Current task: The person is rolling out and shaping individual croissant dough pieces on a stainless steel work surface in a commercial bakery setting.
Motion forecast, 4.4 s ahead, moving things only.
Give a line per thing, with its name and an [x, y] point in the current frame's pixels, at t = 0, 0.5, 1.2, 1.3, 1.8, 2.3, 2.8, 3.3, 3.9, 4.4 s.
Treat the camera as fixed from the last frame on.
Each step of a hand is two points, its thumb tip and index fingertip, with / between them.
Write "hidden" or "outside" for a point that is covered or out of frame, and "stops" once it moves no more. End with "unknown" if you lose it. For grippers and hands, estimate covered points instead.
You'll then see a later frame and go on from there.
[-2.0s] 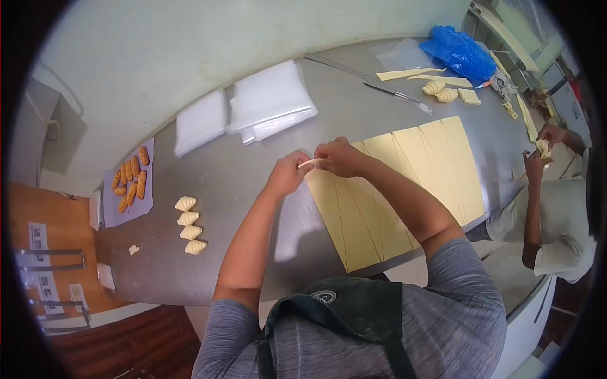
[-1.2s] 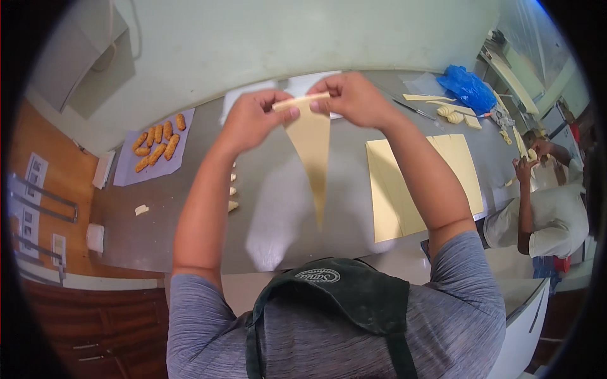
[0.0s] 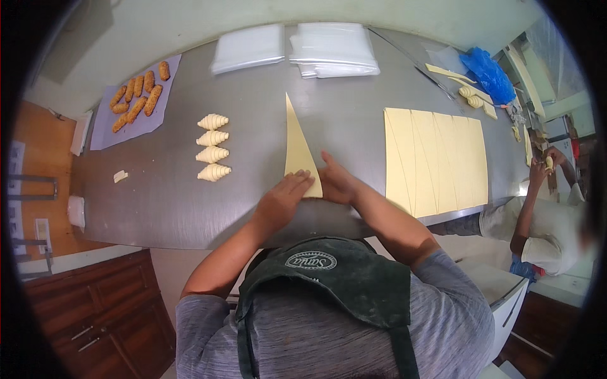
left hand: [297, 196]/[310, 177] [320, 234]/[324, 202] [319, 231]/[326, 205] [317, 229]/[326, 207] [316, 227]/[328, 211] [307, 229]/[300, 198] [301, 214]/[304, 208] [303, 210]/[303, 204] [302, 214]/[304, 210] [302, 216]/[302, 212]
right hand: [315, 155]/[296, 173] [297, 167]/[290, 175] [281, 80]/[280, 88] [279, 76]/[278, 84] [275, 68]/[274, 73] [321, 205]/[313, 180] [323, 210]/[317, 206] [317, 206]/[313, 203] [321, 207]/[316, 208] [320, 214]/[317, 209]

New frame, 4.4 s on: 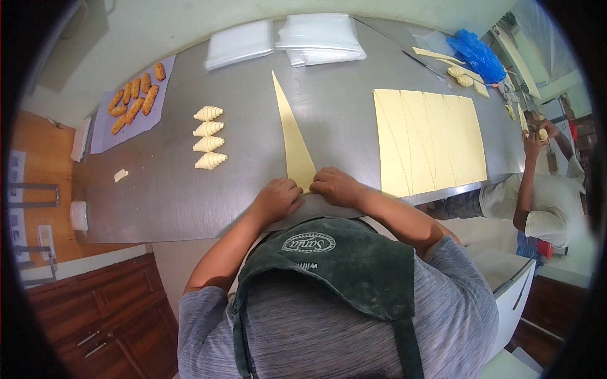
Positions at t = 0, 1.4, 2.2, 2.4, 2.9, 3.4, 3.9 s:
croissant dough triangle: [297, 153] [294, 144] [293, 139] [290, 130] [290, 129] [289, 120] [281, 112]
left hand: [299, 200]/[299, 195] [306, 201]/[296, 172] [305, 183]/[296, 156] [299, 158]/[287, 133] [300, 160]/[286, 135] [297, 144]/[283, 122] [255, 131]/[237, 111]
right hand: [316, 196]/[314, 192] [302, 207]/[307, 172] [299, 186]/[302, 154] [291, 161]/[299, 131] [293, 160]/[296, 130] [289, 145]/[295, 118] [287, 126]/[277, 100]

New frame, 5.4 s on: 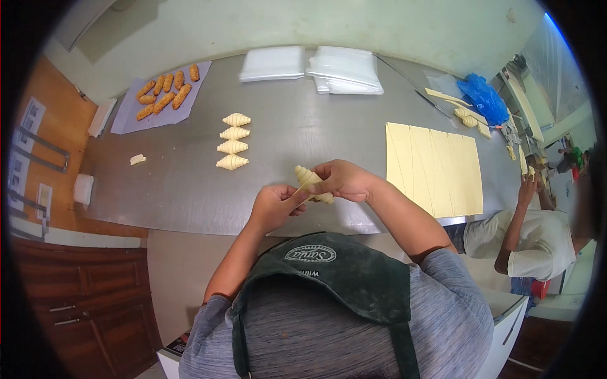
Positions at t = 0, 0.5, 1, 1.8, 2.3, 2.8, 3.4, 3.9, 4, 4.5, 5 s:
croissant dough triangle: [313, 185] [313, 185] [312, 188] [305, 191] [306, 192] [308, 188] [305, 186] [298, 190] [296, 196] [262, 125] [259, 121]
left hand: [306, 192]/[303, 201] [307, 200]/[303, 206] [306, 200]/[303, 207] [303, 201]/[301, 208] [302, 202]/[301, 209] [300, 202]/[301, 205] [296, 201]/[299, 205] [290, 200]/[291, 206] [288, 204]/[283, 212] [254, 201]/[252, 207] [247, 196]/[249, 201]
right hand: [310, 184]/[303, 182] [310, 188]/[302, 183] [310, 188]/[302, 184] [303, 201]/[299, 195] [302, 193]/[297, 196] [304, 191]/[299, 192] [306, 180]/[300, 186] [301, 178]/[294, 192] [298, 184]/[290, 199] [263, 132]/[268, 118] [259, 121]/[263, 107]

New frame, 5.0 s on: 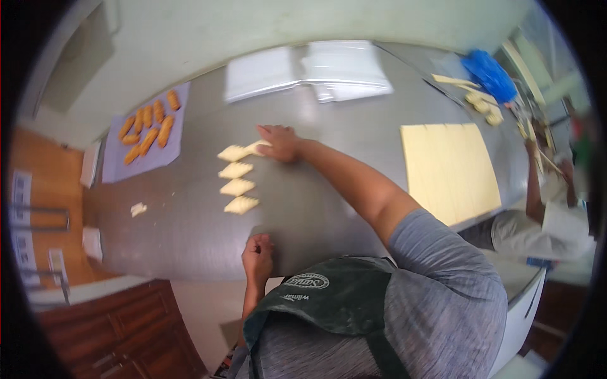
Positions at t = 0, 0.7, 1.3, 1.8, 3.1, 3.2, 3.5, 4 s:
croissant dough triangle: [415, 189] [415, 189] [413, 193] [426, 179] [335, 174] [334, 175] [337, 182] [337, 192]
left hand: [265, 235]/[268, 238] [414, 242]/[419, 210] [411, 236]/[413, 226] [421, 198]/[419, 188] [342, 203]/[348, 191] [341, 203]/[347, 191] [344, 217]/[351, 203] [358, 258]/[364, 231]
right hand: [260, 148]/[260, 128] [423, 241]/[420, 204] [421, 236]/[422, 217] [433, 195]/[431, 184] [353, 203]/[350, 187] [354, 206]/[352, 185] [358, 169]/[331, 191] [333, 194]/[328, 199]

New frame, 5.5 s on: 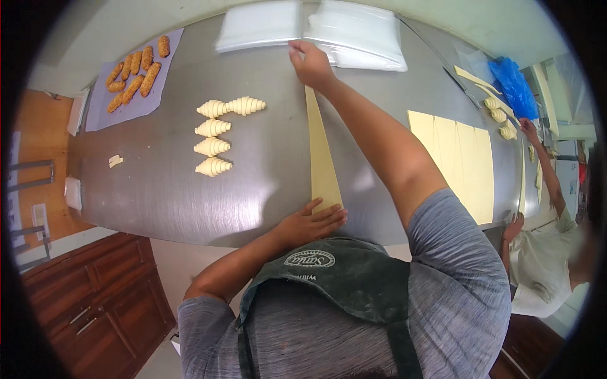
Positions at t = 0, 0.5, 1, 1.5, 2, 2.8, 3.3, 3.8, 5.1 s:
croissant dough triangle: [322, 166] [322, 169] [323, 170] [322, 168] [324, 170] [323, 167] [323, 166] [320, 156] [317, 124]
left hand: [326, 237]/[343, 221] [322, 231]/[323, 203] [319, 214]/[322, 210] [317, 216]/[320, 212] [317, 219]/[319, 214] [317, 218]/[320, 202] [326, 227]/[322, 199] [325, 207]/[318, 178] [322, 165]/[312, 134]
right hand: [295, 55]/[297, 46] [336, 230]/[330, 197] [336, 210]/[330, 210] [338, 211]/[331, 211] [339, 219]/[335, 214] [332, 219]/[334, 199] [320, 237]/[330, 198] [317, 215]/[330, 176] [313, 168]/[322, 134]

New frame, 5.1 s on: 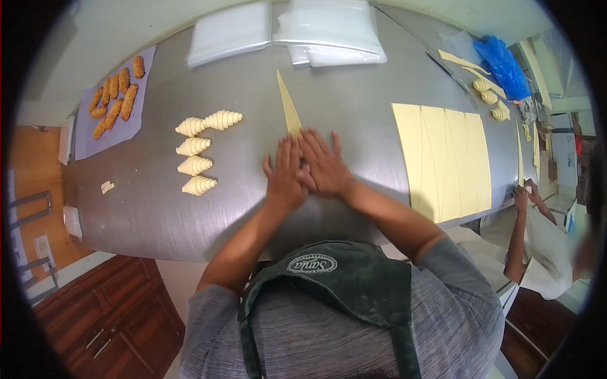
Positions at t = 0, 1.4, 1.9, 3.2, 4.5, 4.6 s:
croissant dough triangle: [295, 131] [280, 96] [306, 168] [297, 223] [296, 218] [295, 217]
left hand: [306, 171]/[292, 141] [271, 158]/[242, 129] [298, 195]/[307, 196] [295, 237]/[295, 239] [296, 231]/[297, 232] [297, 231]/[297, 232]
right hand: [296, 176]/[302, 140] [285, 114]/[274, 72] [300, 169]/[299, 144] [298, 235]/[288, 219] [294, 228]/[290, 218] [293, 232]/[289, 221]

